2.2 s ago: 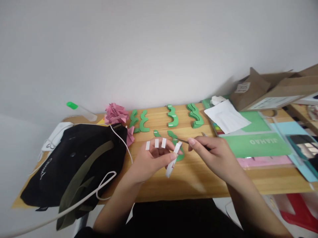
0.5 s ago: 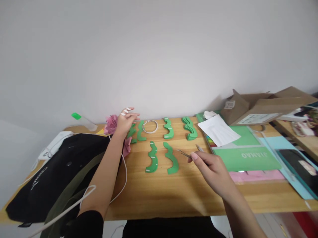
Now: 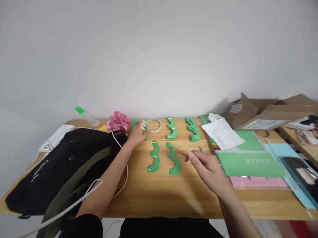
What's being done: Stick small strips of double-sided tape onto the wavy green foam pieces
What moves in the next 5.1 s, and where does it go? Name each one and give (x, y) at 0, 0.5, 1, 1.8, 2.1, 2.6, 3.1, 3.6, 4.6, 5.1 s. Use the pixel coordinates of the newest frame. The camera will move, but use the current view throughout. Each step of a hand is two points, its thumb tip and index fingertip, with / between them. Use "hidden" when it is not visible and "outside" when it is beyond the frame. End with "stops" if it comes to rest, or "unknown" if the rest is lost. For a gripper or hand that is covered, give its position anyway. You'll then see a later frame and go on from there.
thread snips: (186, 155) (192, 156) (195, 162) (182, 171) (179, 174) (180, 181) (203, 152) (197, 152) (191, 138) (188, 130)
wide white tape strip: (143, 128) (157, 143) (156, 150) (173, 150) (173, 151) (174, 153) (163, 153) (163, 158) (147, 133) (151, 130)
wide white tape strip: (144, 124) (164, 142) (166, 150) (176, 146) (176, 148) (177, 150) (171, 148) (168, 151) (155, 130) (157, 123)
wide white tape strip: hidden hidden (180, 152) (165, 162) (163, 164) (163, 165) (152, 168) (157, 173) (143, 149) (149, 147)
small white tape strip: (148, 120) (171, 140) (174, 149) (179, 143) (179, 146) (179, 149) (177, 143) (172, 146) (172, 132) (171, 122)
left hand: (145, 135)/(148, 123) (171, 148)/(178, 143) (177, 163)/(188, 154) (184, 157)/(184, 155) (181, 155)/(176, 158) (179, 158)/(176, 163) (180, 160)/(187, 139) (170, 151)/(178, 141) (171, 134)/(171, 135) (167, 124)/(169, 128)
right hand: (187, 153)/(185, 165) (190, 155)/(186, 157) (195, 162)/(189, 160) (180, 173)/(176, 162) (179, 177)/(164, 161) (176, 186)/(162, 163) (189, 150)/(186, 152) (182, 149)/(183, 157) (175, 135)/(170, 136) (175, 126)/(169, 125)

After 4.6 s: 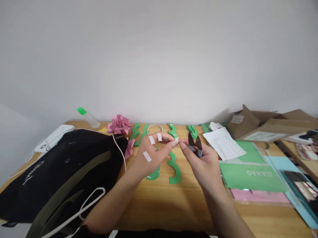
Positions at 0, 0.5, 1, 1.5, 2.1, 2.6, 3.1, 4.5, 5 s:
thread snips: (196, 148) (194, 140) (197, 136) (186, 136) (181, 142) stops
wide white tape strip: (152, 139) (156, 137) (165, 149) (140, 128) (142, 128) (143, 129) (143, 129) stops
wide white tape strip: (160, 137) (162, 131) (169, 139) (149, 124) (150, 125) stops
wide white tape strip: (147, 156) (153, 154) (159, 160) (134, 144) (136, 144) (139, 146) (140, 146) (137, 147) (134, 146)
small white tape strip: (176, 140) (176, 130) (173, 127) (169, 124) (171, 128) (171, 128) (172, 129) (171, 130) (175, 128)
left hand: (175, 142)/(175, 143) (172, 132)/(174, 136) (172, 132)/(177, 135) (166, 125)/(168, 128) (168, 128)/(170, 131) (173, 130)/(171, 131) (171, 129)/(171, 131) (172, 132)/(170, 134) (169, 131)/(169, 132)
right hand: (180, 144)/(174, 144) (180, 135)/(174, 133) (180, 134)/(175, 130) (191, 129)/(174, 135) (181, 136)/(172, 147) (181, 137)/(172, 146) (182, 137)/(173, 146) (182, 139)/(178, 152) (183, 139)/(175, 146)

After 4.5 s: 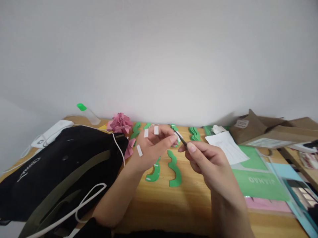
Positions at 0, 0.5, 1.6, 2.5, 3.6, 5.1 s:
thread snips: (186, 145) (188, 145) (193, 160) (210, 146) (190, 167) (187, 169)
wide white tape strip: (146, 133) (145, 133) (139, 138) (138, 149) (172, 198) hidden
wide white tape strip: (156, 130) (154, 129) (148, 129) (143, 140) hidden hidden
wide white tape strip: (140, 151) (137, 150) (136, 157) (136, 168) (165, 210) hidden
small white tape strip: (177, 134) (181, 133) (173, 122) (156, 129) hidden hidden
narrow white tape strip: hidden (175, 136) (179, 146) (193, 148) hidden hidden
left hand: (178, 136)/(175, 138) (176, 135)/(175, 137) (175, 143)/(172, 123) (157, 146)/(157, 133) (174, 185)/(178, 177) (171, 180)/(174, 175)
right hand: (188, 144)/(183, 157) (189, 145)/(180, 150) (184, 171)/(189, 170) (196, 147)/(199, 151) (184, 166)/(186, 162) (180, 169)/(184, 163)

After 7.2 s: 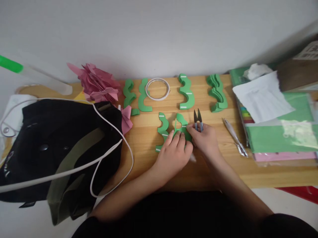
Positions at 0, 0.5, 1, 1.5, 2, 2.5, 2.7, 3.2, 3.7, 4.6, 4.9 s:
thread snips: (198, 124) (198, 124) (199, 124) (197, 124) (195, 123) (202, 122) (201, 137) (192, 138) (207, 132) (202, 133) (202, 132)
right hand: (188, 126)/(189, 130) (189, 127)/(189, 132) (188, 126)/(189, 131) (187, 126)/(187, 131) (185, 127)/(188, 131) (190, 123)/(192, 125) (196, 134)/(191, 128) (191, 136)/(184, 128) (201, 131)/(194, 126) (196, 135)/(193, 140) (196, 134)/(190, 136)

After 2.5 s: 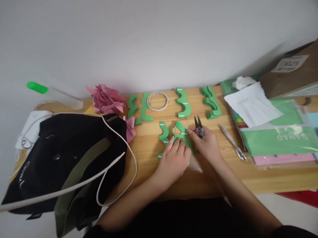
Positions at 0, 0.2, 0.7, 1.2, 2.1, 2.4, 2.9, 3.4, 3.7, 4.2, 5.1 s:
thread snips: (199, 128) (200, 143) (192, 144) (205, 137) (200, 138) (200, 137) (201, 137) (225, 146) (235, 149) (249, 168) (243, 168)
wavy green foam piece: (182, 134) (183, 135) (182, 134) (184, 136) (185, 136) (184, 135) (184, 140) (212, 169) (217, 177) (227, 181) (229, 184)
wide white tape strip: hidden hidden hidden hidden (186, 157) (189, 157) (173, 148) (168, 133) (175, 134) (171, 141) (171, 140)
wide white tape strip: hidden hidden hidden hidden hidden hidden (175, 141) (173, 123) (184, 128) (180, 130) (181, 129)
wide white tape strip: hidden hidden hidden hidden (181, 169) (184, 168) (173, 164) (160, 155) (165, 154) (165, 170) (164, 167)
small white tape strip: hidden hidden hidden hidden hidden hidden (182, 134) (190, 119) (202, 130) (206, 127) (207, 128)
narrow white tape strip: (183, 134) (183, 134) (183, 134) (183, 134) (183, 134) (185, 136) (190, 141) (197, 149) (200, 150) (206, 148) (208, 149)
left hand: (186, 152)/(185, 148) (185, 151)/(186, 148) (186, 151)/(185, 149) (185, 151)/(185, 148) (183, 150)/(185, 150) (184, 150)/(187, 149) (179, 147)/(183, 136) (202, 152)/(190, 124) (208, 163)/(199, 134) (219, 159)/(202, 129) (219, 160)/(207, 134)
right hand: (189, 130)/(191, 132) (195, 140)/(190, 135) (190, 143)/(183, 135) (199, 137)/(193, 133) (194, 140)/(193, 146) (194, 140)/(190, 142) (189, 142)/(191, 145) (217, 161)/(220, 162) (222, 162)/(225, 164) (255, 180)/(238, 154) (253, 177)/(232, 157)

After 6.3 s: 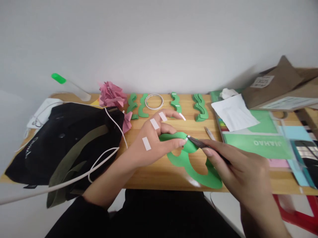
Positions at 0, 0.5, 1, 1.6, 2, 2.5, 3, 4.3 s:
thread snips: (204, 145) (203, 145) (207, 144) (234, 129) (246, 124) (249, 122) (238, 119) (241, 121)
wavy green foam piece: (191, 157) (191, 157) (193, 159) (182, 153) (180, 149) (179, 150) (181, 151) (183, 150)
wide white tape strip: (163, 116) (164, 117) (163, 117) (159, 122) stops
small white tape strip: (182, 116) (183, 117) (183, 116) (174, 121) (171, 121) (171, 121) (173, 121) (173, 119)
narrow white tape strip: (187, 138) (187, 138) (187, 139) (177, 139) (174, 137) (174, 138) (177, 138) (177, 136)
left hand: (186, 140)/(183, 122) (187, 140)/(183, 121) (188, 142)/(182, 120) (178, 138)/(173, 124) (175, 137)/(166, 124) (175, 138)/(166, 123) (178, 138)/(170, 125) (178, 136)/(170, 122)
right hand: (207, 148)/(198, 143) (206, 148)/(200, 144) (210, 146)/(204, 144) (227, 126)/(227, 120) (236, 124)/(244, 113) (241, 121)/(246, 113) (234, 120)/(232, 113) (234, 123)/(233, 114)

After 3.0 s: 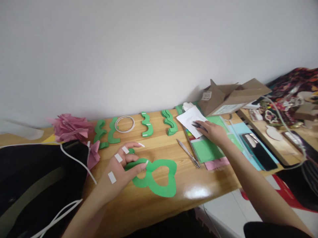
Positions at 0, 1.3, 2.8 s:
thread snips: (201, 126) (203, 127) (169, 155)
wavy green foam piece: (153, 175) (153, 174) (140, 158)
wide white tape strip: (118, 157) (115, 158) (134, 178)
wide white tape strip: (125, 149) (123, 149) (140, 170)
wide white tape strip: (112, 177) (109, 178) (128, 198)
small white tape strip: (141, 145) (140, 143) (149, 163)
left hand: (147, 162)/(139, 148) (146, 161)/(138, 146) (143, 175)/(149, 165)
right hand: (197, 128)/(196, 122) (198, 130)/(196, 123) (164, 156)/(163, 156)

